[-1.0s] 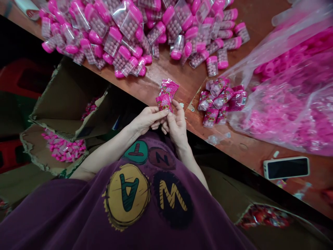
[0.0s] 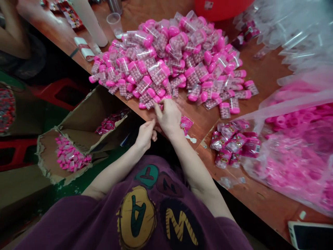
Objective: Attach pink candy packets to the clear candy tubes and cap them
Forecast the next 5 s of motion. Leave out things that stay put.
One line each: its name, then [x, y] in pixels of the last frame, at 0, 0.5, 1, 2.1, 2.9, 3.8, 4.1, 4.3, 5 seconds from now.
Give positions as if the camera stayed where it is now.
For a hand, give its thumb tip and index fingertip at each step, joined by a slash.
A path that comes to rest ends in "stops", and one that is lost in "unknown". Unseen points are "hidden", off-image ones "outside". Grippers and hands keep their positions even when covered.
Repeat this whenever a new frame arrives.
clear candy tube with pink cap: [164, 101] [166, 109] [202, 142] [187, 147] [196, 141] [200, 150] [200, 153] [201, 153] [196, 153]
pink printed candy packet: hidden hidden [183, 128] [182, 126] [183, 129] [188, 138] [188, 139] [189, 140] [178, 133]
left hand: [159, 115]/[158, 125] [162, 112]/[160, 121] [176, 132]/[173, 140] [178, 124]/[176, 135] [179, 127]/[180, 130] [190, 145]/[183, 147] [194, 146]/[183, 150] [196, 145]/[185, 148] [180, 130]/[174, 138]
right hand: [156, 102]/[158, 104] [160, 110]/[170, 103] [192, 139]/[193, 135] [184, 140]/[181, 137] [186, 136]/[186, 137] [189, 143]/[190, 140] [191, 145]/[195, 141] [193, 144]/[196, 142] [194, 149]/[194, 145]

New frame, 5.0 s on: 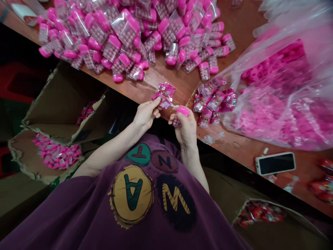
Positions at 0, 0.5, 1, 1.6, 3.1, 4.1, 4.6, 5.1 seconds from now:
clear candy tube with pink cap: [181, 115] [174, 112] [169, 115] [172, 114] [169, 110] [168, 111] [166, 110] [166, 110]
pink printed candy packet: [162, 99] [163, 102] [164, 102] [168, 103] [166, 101] stops
left hand: [163, 96]/[158, 105] [165, 96]/[160, 109] [168, 98]/[160, 111] [174, 109]/[169, 117] [169, 104]/[166, 116] [170, 101]/[167, 112] [170, 105]/[166, 113] [170, 106]/[166, 114]
right hand: [178, 110]/[179, 108] [172, 109]/[175, 104] [170, 110]/[167, 109] [169, 114]/[171, 104] [166, 113]/[171, 105] [163, 115]/[170, 103] [167, 112]/[168, 103] [166, 113]/[169, 102]

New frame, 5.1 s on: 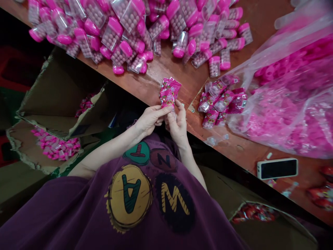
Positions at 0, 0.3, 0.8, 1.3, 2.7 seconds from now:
left hand: [175, 105]/[169, 113] [173, 103]/[167, 114] [168, 103]/[163, 112] [171, 105]/[166, 114] [149, 81]/[150, 88]
right hand: [169, 112]/[173, 100] [170, 111]/[172, 102] [165, 112]/[170, 102] [165, 114]/[169, 104] unknown

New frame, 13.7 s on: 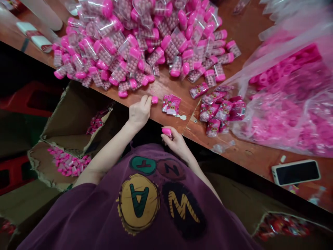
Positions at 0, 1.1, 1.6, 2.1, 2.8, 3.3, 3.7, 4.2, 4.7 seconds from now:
clear candy tube with pink cap: [167, 133] [190, 124] [193, 109] [186, 105] [186, 110] [185, 111] [182, 113] [180, 119] [170, 119]
pink printed candy packet: hidden [171, 104] [177, 108] [170, 107] [170, 107] [170, 109] [171, 111] [160, 109] [160, 110]
left hand: [150, 101]/[151, 96] [171, 115]/[175, 112] [172, 112]/[169, 111] [174, 106]/[168, 112] [174, 107]/[167, 114] [176, 111]/[169, 117] [177, 109]/[167, 118] [164, 100]/[155, 113] [163, 101]/[156, 116]
right hand: [161, 134]/[161, 129] [182, 119]/[185, 118] [181, 109]/[185, 104] [174, 104]/[179, 100] [173, 107]/[179, 105] [173, 110]/[178, 103] [172, 111]/[175, 106] [176, 113]/[178, 115] [168, 117]/[170, 112]

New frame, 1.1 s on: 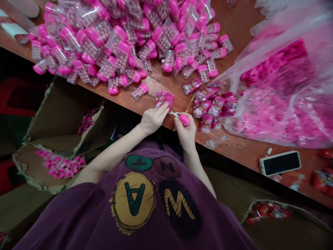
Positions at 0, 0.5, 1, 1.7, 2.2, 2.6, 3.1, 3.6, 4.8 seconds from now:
clear candy tube with pink cap: [184, 121] [186, 105] [179, 101] [179, 106] [178, 107] [176, 110] [174, 116] [163, 116] [160, 119]
pink printed candy packet: [165, 101] [171, 104] [164, 103] [163, 104] [164, 105] [164, 107] [153, 106] [154, 107] [155, 108]
left hand: [165, 112]/[169, 109] [165, 109]/[162, 108] [167, 103]/[161, 109] [167, 104]/[160, 111] [169, 107]/[162, 114] [170, 106]/[160, 116] [156, 97]/[147, 111] [155, 98]/[149, 114] [162, 113]/[161, 120]
right hand: [176, 116]/[178, 114] [174, 105]/[179, 100] [168, 101]/[172, 96] [166, 104]/[172, 101] [165, 107]/[171, 100] [165, 108]/[168, 102] [169, 110]/[172, 112] [161, 114]/[163, 109] [158, 122]/[162, 107]

